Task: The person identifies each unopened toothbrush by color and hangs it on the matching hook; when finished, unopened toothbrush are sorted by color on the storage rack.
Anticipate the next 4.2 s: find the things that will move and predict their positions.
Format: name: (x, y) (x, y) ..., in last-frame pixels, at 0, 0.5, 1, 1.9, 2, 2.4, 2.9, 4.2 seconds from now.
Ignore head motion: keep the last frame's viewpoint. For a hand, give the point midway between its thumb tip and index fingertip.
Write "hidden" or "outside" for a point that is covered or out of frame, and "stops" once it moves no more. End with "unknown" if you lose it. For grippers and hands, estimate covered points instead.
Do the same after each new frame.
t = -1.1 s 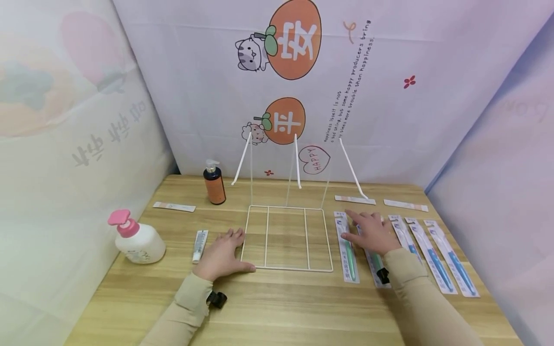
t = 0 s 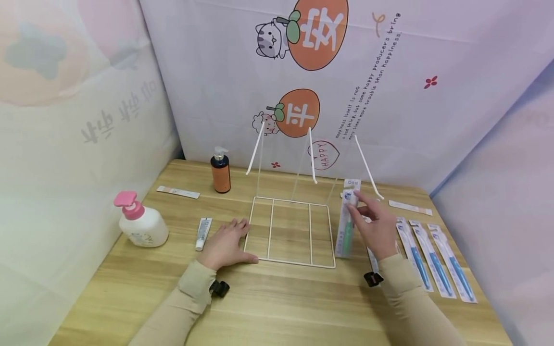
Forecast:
green toothbrush in packaging: (347, 219) (321, 215) (306, 204) (306, 165) (306, 164) (306, 163) (305, 160) (311, 159)
right hand: (357, 200) (336, 201) (317, 189) (315, 150) (315, 149) (315, 149) (318, 151) (383, 215)

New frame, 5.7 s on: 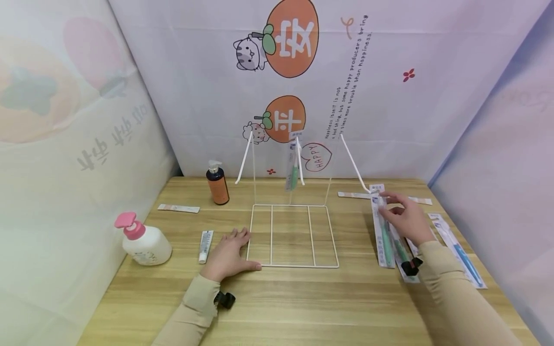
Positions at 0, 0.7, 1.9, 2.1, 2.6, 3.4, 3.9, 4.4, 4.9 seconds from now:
green toothbrush in packaging: (382, 226) (345, 214) (297, 204) (298, 193) (295, 181) (297, 174) stops
right hand: (385, 202) (352, 196) (307, 192) (306, 181) (303, 166) (305, 163) (316, 168) (362, 188) (397, 217)

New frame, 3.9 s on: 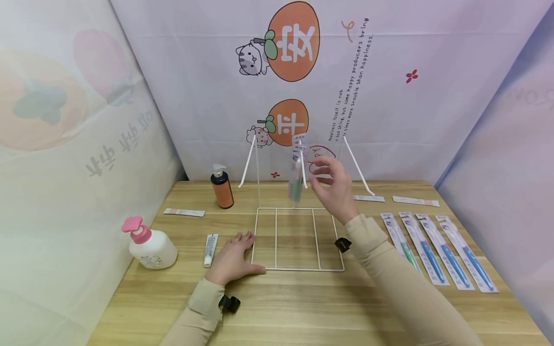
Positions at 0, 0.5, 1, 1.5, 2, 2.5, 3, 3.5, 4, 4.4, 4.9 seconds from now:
green toothbrush in packaging: (403, 248) (403, 248) (403, 248) (403, 248) (406, 246) (403, 239) (370, 226) (337, 226) (314, 224) (303, 220) (299, 198)
right hand: (319, 170) (366, 189) (403, 219) (398, 225) (402, 219) (403, 212) (375, 205) (342, 209) (321, 208) (310, 205) (308, 187)

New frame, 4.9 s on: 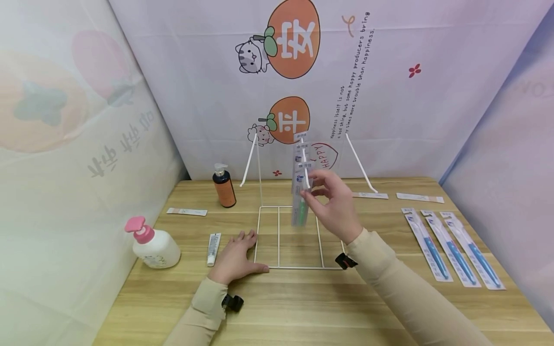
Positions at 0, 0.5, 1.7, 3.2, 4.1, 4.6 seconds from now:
blue toothbrush in packaging: (428, 245) (428, 245) hidden (425, 246) (404, 212) (393, 217)
right hand: (310, 185) (309, 180) (386, 198) (422, 216) (412, 191) (406, 202)

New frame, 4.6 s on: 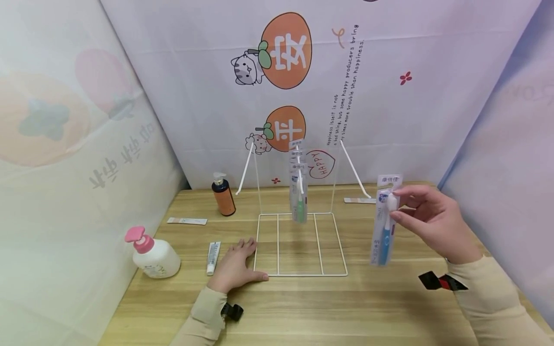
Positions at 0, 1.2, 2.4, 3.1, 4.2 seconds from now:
blue toothbrush in packaging: (384, 221) (350, 194) (339, 175) stops
right hand: (399, 206) (359, 183) (348, 162) (350, 163) (440, 203)

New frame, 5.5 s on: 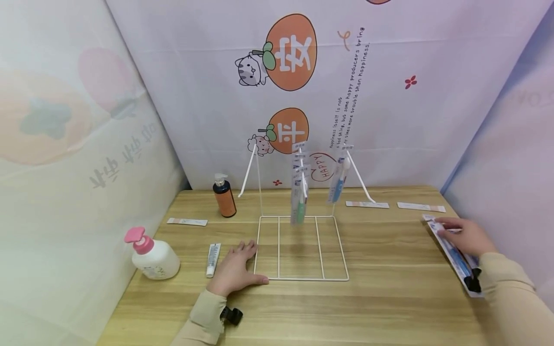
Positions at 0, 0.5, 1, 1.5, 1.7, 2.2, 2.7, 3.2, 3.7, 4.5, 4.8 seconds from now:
blue toothbrush in packaging: (453, 255) (435, 246) (401, 233) (383, 237) (377, 236) (360, 215) (352, 197) (346, 187) (344, 184) stops
right hand: (443, 227) (433, 218) (407, 213) (393, 222) (384, 222) (368, 204) (361, 185) (355, 175) (354, 175) (390, 179) (433, 188)

